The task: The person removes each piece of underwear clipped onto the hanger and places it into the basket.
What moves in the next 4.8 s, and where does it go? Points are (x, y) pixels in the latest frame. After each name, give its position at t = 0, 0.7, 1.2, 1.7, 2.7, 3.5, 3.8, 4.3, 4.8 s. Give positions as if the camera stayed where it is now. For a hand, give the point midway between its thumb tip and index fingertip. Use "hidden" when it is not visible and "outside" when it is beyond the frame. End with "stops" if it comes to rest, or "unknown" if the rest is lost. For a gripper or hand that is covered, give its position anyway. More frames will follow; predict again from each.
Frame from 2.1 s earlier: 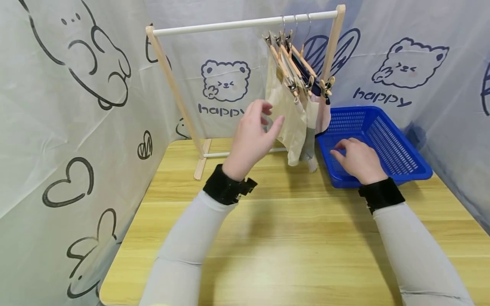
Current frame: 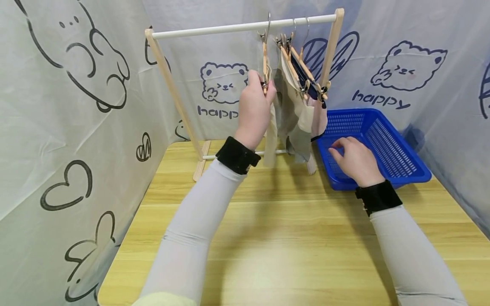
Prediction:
wooden clip hanger: (266, 59) (252, 62) (245, 68) (239, 79) (230, 112) (230, 119) (232, 121) (236, 127) (239, 133)
cream underwear: (272, 126) (260, 125) (253, 126) (245, 138) (236, 158) (234, 163) (236, 166) (237, 174) (239, 177)
left hand: (266, 83) (250, 92) (239, 104) (230, 124) (212, 148) (189, 153) (187, 154) stops
right hand: (331, 150) (329, 147) (330, 145) (327, 146) (320, 147) (312, 144) (310, 142) (290, 134) (287, 125)

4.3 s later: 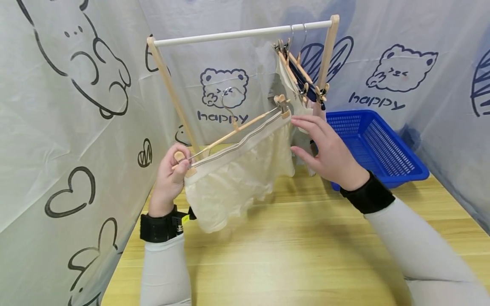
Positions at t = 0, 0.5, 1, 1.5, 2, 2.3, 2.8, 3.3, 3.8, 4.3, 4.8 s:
wooden clip hanger: (238, 129) (242, 135) (247, 141) (252, 143) (261, 142) (265, 139) (268, 140) (269, 140) (267, 146) (266, 153) (267, 156)
cream underwear: (240, 176) (241, 179) (244, 184) (250, 185) (260, 184) (264, 180) (267, 179) (269, 178) (272, 179) (283, 183) (287, 187)
left hand: (188, 159) (191, 160) (193, 164) (198, 164) (205, 161) (207, 148) (206, 142) (208, 141) (211, 144) (247, 150) (261, 155)
right hand: (292, 135) (288, 126) (291, 115) (299, 122) (305, 121) (314, 119) (322, 123) (323, 125) (322, 130) (318, 135) (317, 139)

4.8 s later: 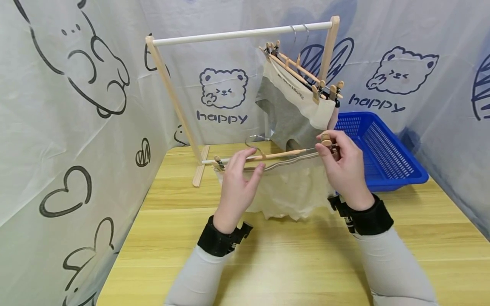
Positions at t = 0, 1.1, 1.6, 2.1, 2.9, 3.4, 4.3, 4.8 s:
wooden clip hanger: (265, 157) (265, 164) (264, 165) (264, 164) (265, 165) (265, 165) (268, 167) (268, 167)
left hand: (258, 156) (264, 165) (263, 166) (263, 165) (263, 166) (264, 168) (267, 169) (268, 169)
right hand: (316, 141) (305, 147) (305, 148) (304, 145) (304, 146) (306, 149) (310, 153) (310, 153)

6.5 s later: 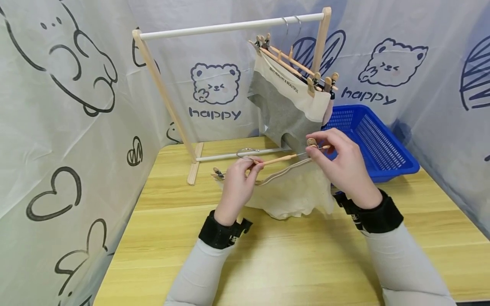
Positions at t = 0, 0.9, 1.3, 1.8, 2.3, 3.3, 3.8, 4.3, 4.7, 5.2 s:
wooden clip hanger: (263, 163) (264, 163) (264, 164) (264, 163) (264, 163) (268, 164) (268, 167) (270, 168) (273, 164) (277, 161)
cream underwear: (288, 191) (289, 191) (288, 191) (288, 191) (279, 214) (277, 216) (274, 218) (273, 217) (273, 216) (265, 211)
left hand: (262, 164) (263, 165) (263, 165) (263, 165) (262, 165) (263, 166) (263, 168) (265, 170) (262, 161) (225, 150)
right hand: (306, 143) (305, 147) (305, 149) (306, 147) (306, 147) (276, 165) (264, 169) (265, 169) (273, 166) (278, 162)

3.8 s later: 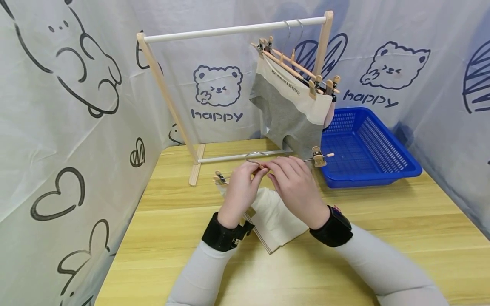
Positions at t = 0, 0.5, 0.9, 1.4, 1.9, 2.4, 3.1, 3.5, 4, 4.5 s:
wooden clip hanger: (269, 168) (271, 169) (274, 166) (279, 163) (281, 159) (283, 159) stops
cream underwear: (276, 219) (275, 218) (274, 218) (266, 213) (261, 209) (259, 207) stops
left hand: (265, 169) (267, 171) (264, 163) (227, 151) (221, 144) (227, 144) (230, 139) (234, 138) (237, 138) (238, 138)
right hand: (265, 170) (267, 170) (274, 167) (279, 164) (282, 161) (283, 162) stops

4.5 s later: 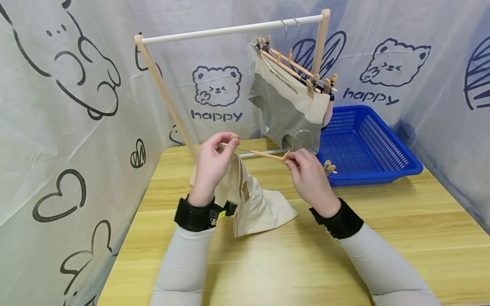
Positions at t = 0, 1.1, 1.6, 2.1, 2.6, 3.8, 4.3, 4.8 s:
wooden clip hanger: (284, 159) (285, 159) (286, 158) (287, 158) (286, 157) (282, 159) (279, 159) (268, 153)
cream underwear: (256, 205) (257, 206) (250, 214) stops
left hand: (236, 138) (239, 140) (241, 138) (240, 141) (235, 147) (233, 157) (228, 156) (214, 151)
right hand: (285, 161) (286, 161) (287, 159) (288, 158) (287, 159) (283, 159) (280, 160) (265, 174)

